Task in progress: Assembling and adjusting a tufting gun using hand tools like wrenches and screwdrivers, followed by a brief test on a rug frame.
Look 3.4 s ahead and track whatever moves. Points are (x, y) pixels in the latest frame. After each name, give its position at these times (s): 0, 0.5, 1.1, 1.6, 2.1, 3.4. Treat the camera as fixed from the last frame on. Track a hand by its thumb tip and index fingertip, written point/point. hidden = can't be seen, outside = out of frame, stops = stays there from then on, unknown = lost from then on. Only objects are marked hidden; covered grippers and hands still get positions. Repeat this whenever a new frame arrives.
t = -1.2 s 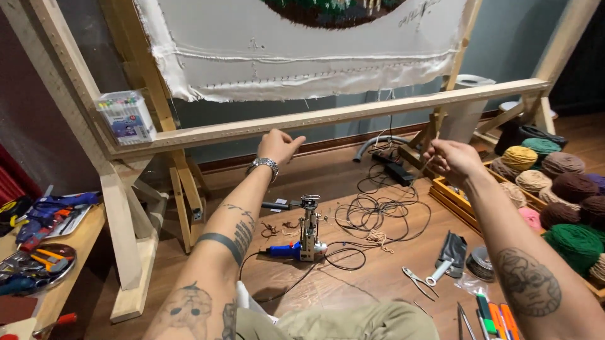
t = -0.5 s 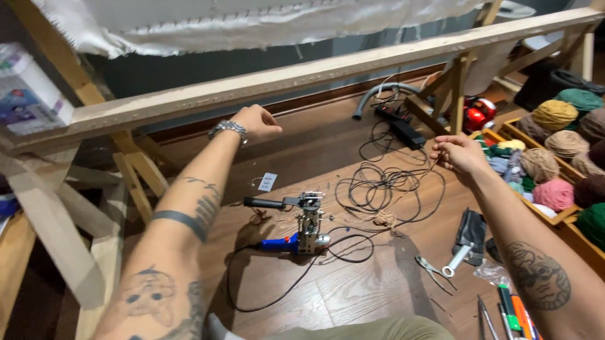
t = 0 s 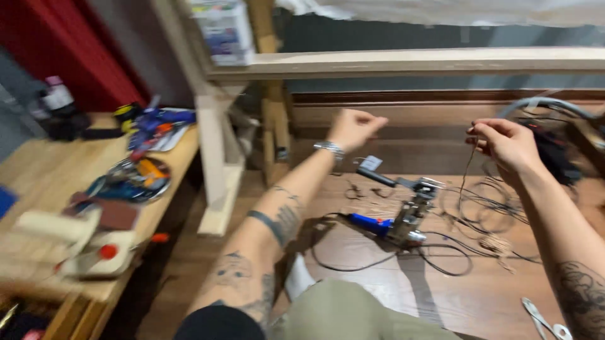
beige yarn strand: (463, 179) (450, 129) (485, 153) (545, 136) (509, 163) (489, 217)
left hand: (386, 121)/(381, 127) (455, 104)/(453, 118) (552, 79)/(537, 91) outside outside (554, 164)/(547, 170)
right hand: (476, 125)/(473, 124) (460, 103)/(445, 95) outside outside unknown

